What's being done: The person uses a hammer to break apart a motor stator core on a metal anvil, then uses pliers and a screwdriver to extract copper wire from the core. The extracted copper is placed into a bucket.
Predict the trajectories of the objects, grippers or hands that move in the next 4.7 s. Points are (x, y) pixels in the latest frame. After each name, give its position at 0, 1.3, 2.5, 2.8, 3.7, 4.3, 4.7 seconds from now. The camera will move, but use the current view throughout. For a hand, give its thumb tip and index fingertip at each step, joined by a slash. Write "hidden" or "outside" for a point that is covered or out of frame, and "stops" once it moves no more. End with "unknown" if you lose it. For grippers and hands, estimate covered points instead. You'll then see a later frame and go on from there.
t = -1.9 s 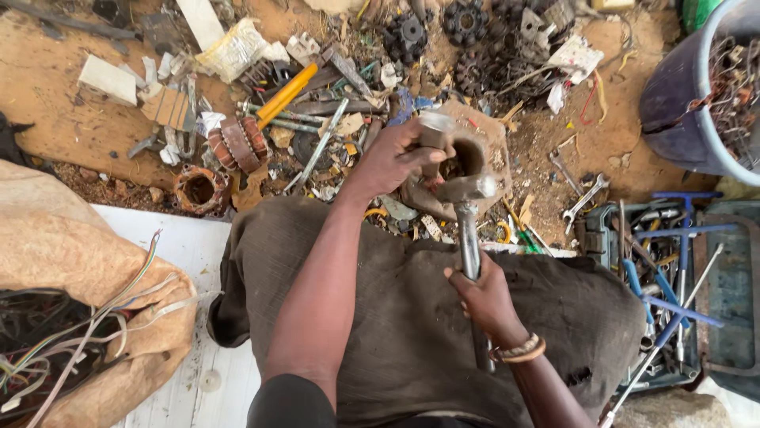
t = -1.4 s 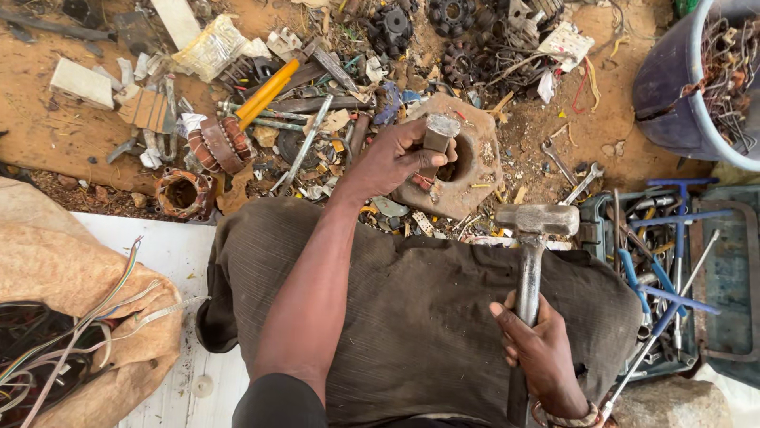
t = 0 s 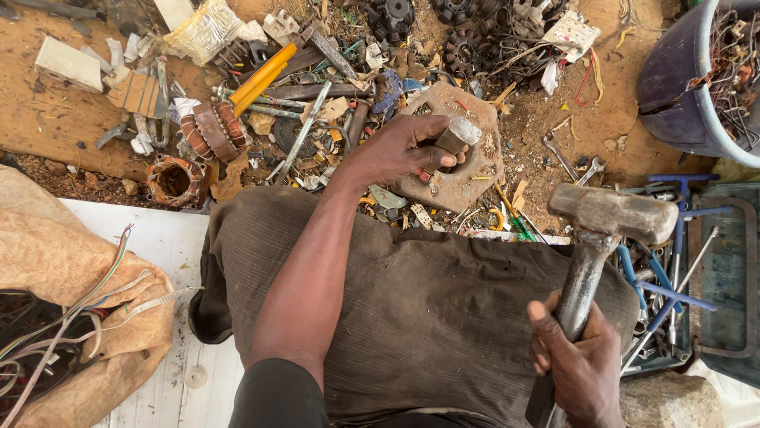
steel sledge hammer: (590, 259) (539, 209) (576, 260) (575, 258) (579, 268) (464, 224) (473, 236)
flat steel chisel: (451, 141) (461, 162) (439, 137) (449, 141) (420, 129) (399, 111) (408, 110)
left hand: (455, 160)/(463, 133) (450, 172)/(458, 159) (439, 160)/(436, 118) (443, 161)/(449, 126) (432, 153)/(441, 139) (414, 123)/(416, 111) (416, 132)/(420, 121)
right hand: (540, 314)/(545, 312) (518, 274)/(536, 279) (524, 313)/(534, 318) (534, 315)/(544, 315) (518, 324)/(532, 324) (443, 274)/(455, 278) (448, 282)/(457, 288)

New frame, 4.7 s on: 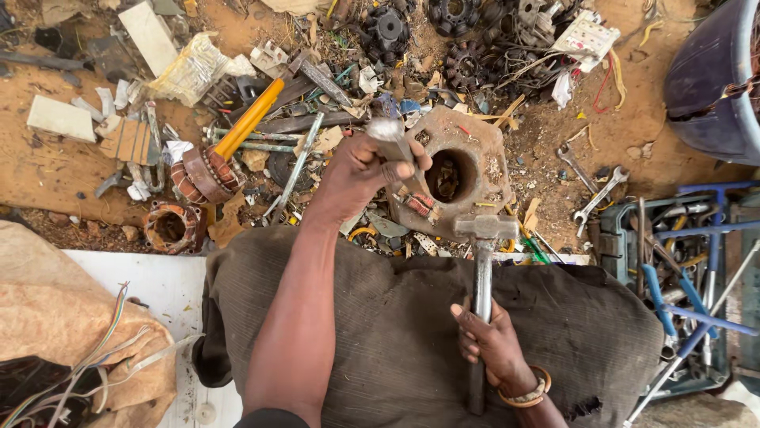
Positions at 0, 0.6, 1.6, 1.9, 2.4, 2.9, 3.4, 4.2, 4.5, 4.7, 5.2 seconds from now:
steel sledge hammer: (483, 262) (484, 266) (553, 287) (510, 257) (487, 263) (482, 258) (480, 260) (478, 258) (480, 259) (482, 259) hidden
flat steel chisel: (400, 152) (441, 179) (453, 192) (367, 125) (323, 159) stops
small copper-wound core: (419, 206) (419, 206) (419, 206) (419, 206) (419, 206) (426, 215) (426, 210) (416, 147) (416, 145) (421, 143) (426, 139)
left hand: (411, 170)/(415, 157) (450, 199)/(458, 178) (457, 206)/(459, 185) (391, 139)/(392, 127) (395, 184)/(399, 158) (411, 224)/(424, 198) (418, 221)/(420, 196) (416, 174)/(406, 142) (414, 165)/(401, 137) (422, 166)/(407, 134) (285, 116)/(274, 116)
right hand: (458, 311)/(468, 317) (458, 310)/(470, 316) (511, 346)/(530, 348) (483, 308)/(497, 310) (464, 306)/(471, 307) (457, 302)/(464, 300) (455, 300)/(462, 299) (454, 301)/(461, 302) (460, 296)/(463, 299) (469, 303)/(465, 294) (757, 250)/outside

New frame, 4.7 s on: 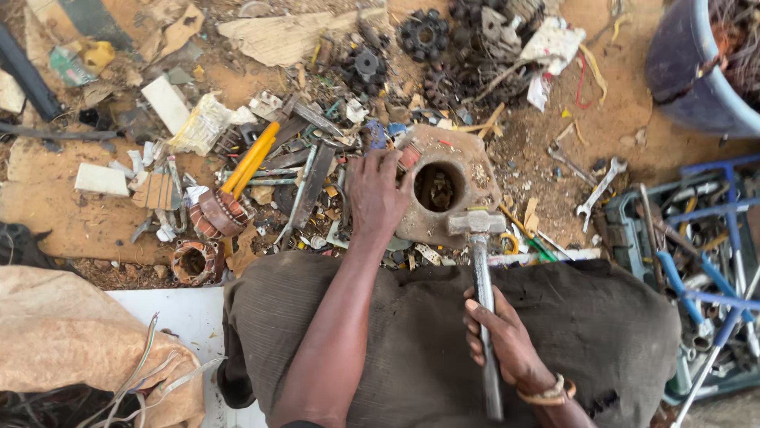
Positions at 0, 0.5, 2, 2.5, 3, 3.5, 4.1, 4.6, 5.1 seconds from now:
steel sledge hammer: (480, 259) hidden (464, 267) (467, 259) (470, 260) (644, 188) (465, 213) (493, 257) (543, 228)
small copper-wound core: (407, 157) (410, 152) (425, 118) (399, 146) (403, 156) (392, 157) (392, 157) (401, 177) (410, 197)
left hand: (412, 178)/(394, 151) (281, 149)/(272, 151) (422, 121)/(413, 112) (402, 149)/(401, 134) (412, 172)/(391, 157) (302, 125)/(290, 123) (352, 148)/(352, 140) (441, 193)/(440, 174) (425, 197)/(424, 201)
right hand: (471, 303)/(468, 296) (718, 211)/(726, 200) (445, 328)/(455, 322) (447, 313)/(455, 306) (449, 309)/(456, 304) (548, 279)/(559, 270) (463, 261)/(476, 256) (476, 315)/(483, 308) (532, 243)/(533, 247)

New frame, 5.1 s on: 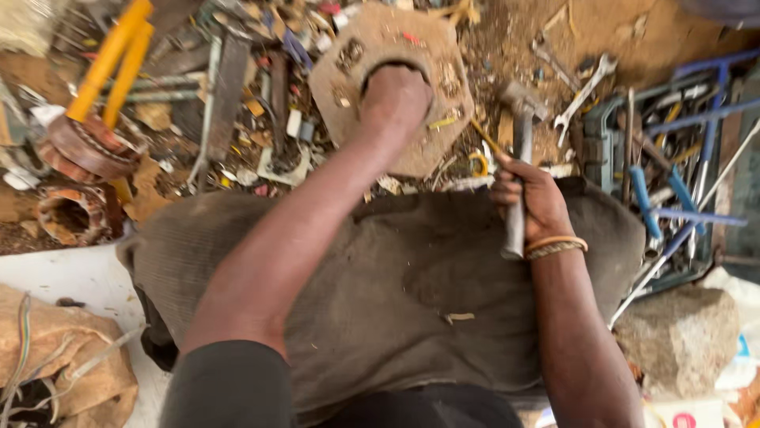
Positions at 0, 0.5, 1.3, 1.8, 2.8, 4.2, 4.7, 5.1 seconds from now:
steel sledge hammer: (522, 140) (490, 137) stops
small copper-wound core: (367, 107) (380, 135) (336, 124) (340, 125) (419, 184) outside outside outside
yellow-handled pliers: (125, 42) (125, 42) (125, 42) (125, 42) (125, 42) (125, 42) (128, 25) (204, 75)
small bent metal strip: (458, 317) (458, 317) (461, 304) (457, 291) hidden hidden hidden hidden
left hand: (387, 105)/(386, 110) (363, 132)/(360, 121) (314, 85)/(322, 91) (321, 87)/(330, 91) (385, 192)/(410, 158) outside outside outside
right hand: (508, 157)/(509, 162) (478, 231)/(477, 219) (479, 301)/(447, 271) (466, 305)/(453, 275) (430, 197)/(437, 159) (372, 133)/(366, 124) (185, 25)/(184, 36) (254, 101)/(270, 132)

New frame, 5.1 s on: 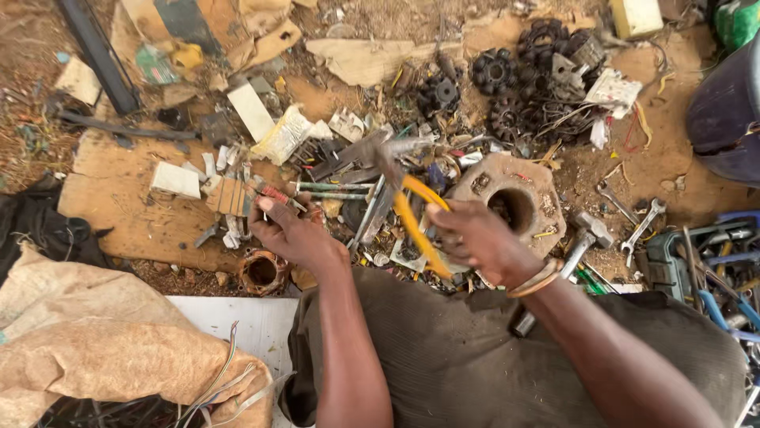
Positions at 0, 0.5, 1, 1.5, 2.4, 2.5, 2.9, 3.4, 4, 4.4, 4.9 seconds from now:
small copper-wound core: (274, 195) (292, 185) (334, 166) (402, 170) (473, 207) (475, 209) (476, 207) (475, 215) (478, 225) (472, 216) (471, 212)
yellow-handled pliers: (406, 196) (428, 227) (452, 228) (606, 248) (506, 272) (504, 272) (508, 272) (515, 282) (517, 285) (520, 279) (516, 274)
left hand: (259, 203)/(268, 198) (276, 185)/(282, 180) (334, 164)/(334, 165) (391, 174)/(398, 154) (465, 218)/(467, 194) (467, 219)/(467, 196) (471, 218)/(472, 193) (471, 216)/(472, 216) (465, 216)/(475, 222) (464, 214)/(470, 208) (468, 213)/(471, 197)
right hand: (430, 215)/(433, 236) (453, 252)/(440, 263) (467, 250)/(454, 261) (557, 300)/(576, 237) (500, 311)/(511, 268) (497, 312)/(509, 264) (495, 312)/(510, 263) (506, 310)/(520, 265) (504, 304)/(519, 265) (513, 304)/(515, 249) (512, 302)/(513, 242)

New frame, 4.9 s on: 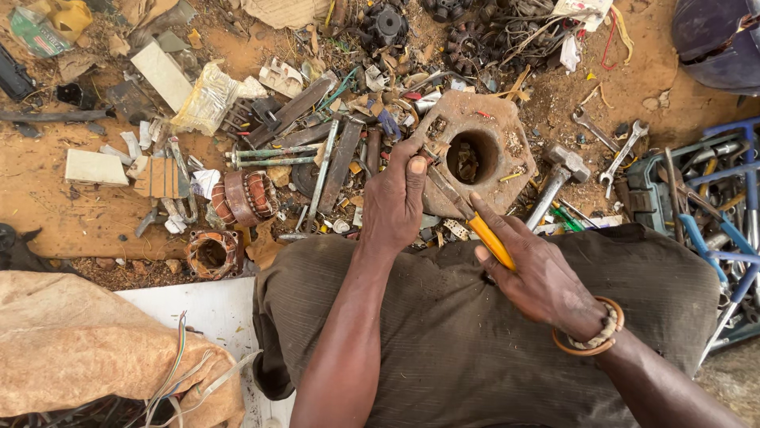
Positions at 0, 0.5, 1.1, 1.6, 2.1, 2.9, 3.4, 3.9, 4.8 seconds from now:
small copper-wound core: (424, 160) (424, 158) (422, 168) (423, 162) (424, 162) (435, 164) (432, 170) (359, 154) (359, 151)
yellow-handled pliers: (477, 222) (473, 221) (472, 233) (478, 221) (473, 227) (480, 227) (484, 230) (455, 258) (455, 258)
blue bucket of copper scrap: (720, 39) (720, 39) (720, 39) (720, 39) (720, 39) (720, 39) (720, 39) (720, 39) outside
left hand: (419, 162)/(423, 143) (415, 157)/(421, 138) (407, 161)/(428, 162) (414, 160)/(429, 161) (412, 160)/(427, 170) (420, 157)/(435, 163) (421, 164)/(434, 168) (336, 140)/(352, 152) (337, 135)/(350, 141)
right hand: (475, 252)/(473, 188) (472, 250)/(475, 190) (463, 260)/(478, 213) (472, 248)/(474, 195) (463, 256)/(475, 206) (476, 252)/(478, 199) (479, 255)/(477, 206) (565, 175)/(562, 177) (699, 43)/(719, 45)

